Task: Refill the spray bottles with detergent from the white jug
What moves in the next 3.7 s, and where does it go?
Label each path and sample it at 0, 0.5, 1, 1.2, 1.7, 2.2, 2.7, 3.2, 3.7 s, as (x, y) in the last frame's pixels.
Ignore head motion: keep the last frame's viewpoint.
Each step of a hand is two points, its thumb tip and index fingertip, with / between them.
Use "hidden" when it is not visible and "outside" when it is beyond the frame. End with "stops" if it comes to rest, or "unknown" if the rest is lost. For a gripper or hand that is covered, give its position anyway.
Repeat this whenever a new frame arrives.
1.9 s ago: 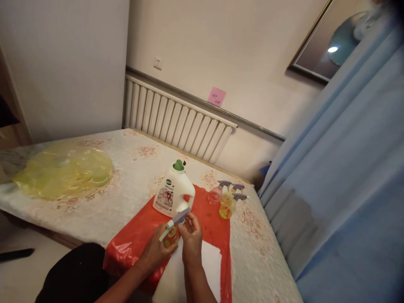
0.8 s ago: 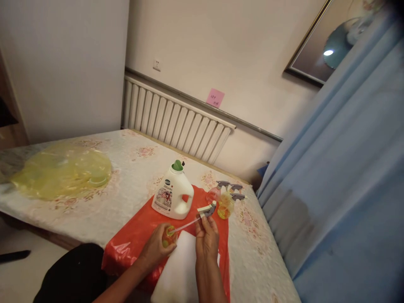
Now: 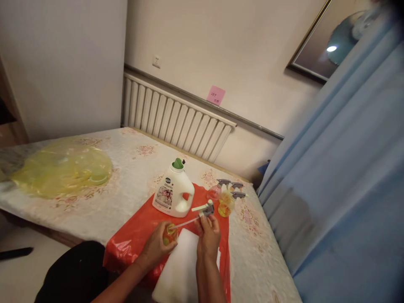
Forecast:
grey and white trigger spray head with tube: (206, 210) (207, 211) (228, 208) (205, 213) (194, 220) stops
left hand: (173, 240)/(172, 225) (174, 240)/(173, 224) (174, 240)/(172, 224) (174, 239)/(172, 223) (174, 239)/(172, 224) (173, 239)/(170, 223) (173, 241)/(170, 220) (167, 249)/(169, 222) (166, 250)/(168, 223)
right hand: (203, 215)/(207, 213) (204, 218)/(207, 215) (226, 212)/(229, 211) (212, 215)/(215, 211) (201, 213)/(202, 210) (199, 219)/(199, 217) (188, 249)/(183, 242) (183, 254)/(178, 251) (182, 253)/(177, 253)

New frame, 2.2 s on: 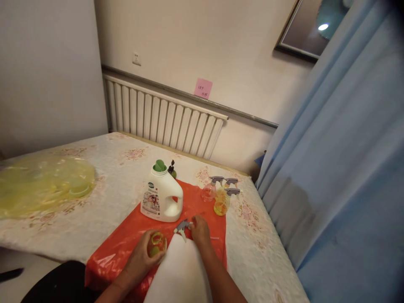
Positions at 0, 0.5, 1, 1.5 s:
left hand: (161, 249)/(158, 231) (161, 251)/(157, 228) (154, 261)/(156, 230) (152, 262)/(155, 231)
right hand: (191, 222)/(191, 220) (177, 257)/(172, 251) (173, 264)/(167, 262) (171, 263)/(166, 264)

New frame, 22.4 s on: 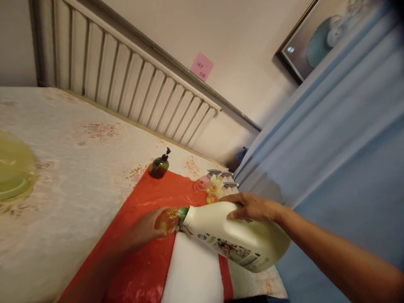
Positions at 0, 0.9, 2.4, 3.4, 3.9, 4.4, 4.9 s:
small clear yellow spray bottle body: (167, 221) hidden (167, 222) (168, 223) (168, 229) (169, 236) (168, 237)
grey and white trigger spray head with tube: (181, 226) (181, 226) (181, 226) (181, 226) (181, 226) (181, 226) (190, 222)
white detergent jug with green spout: (235, 234) (236, 233) (234, 235) (180, 198) (163, 186) (159, 190) (159, 190)

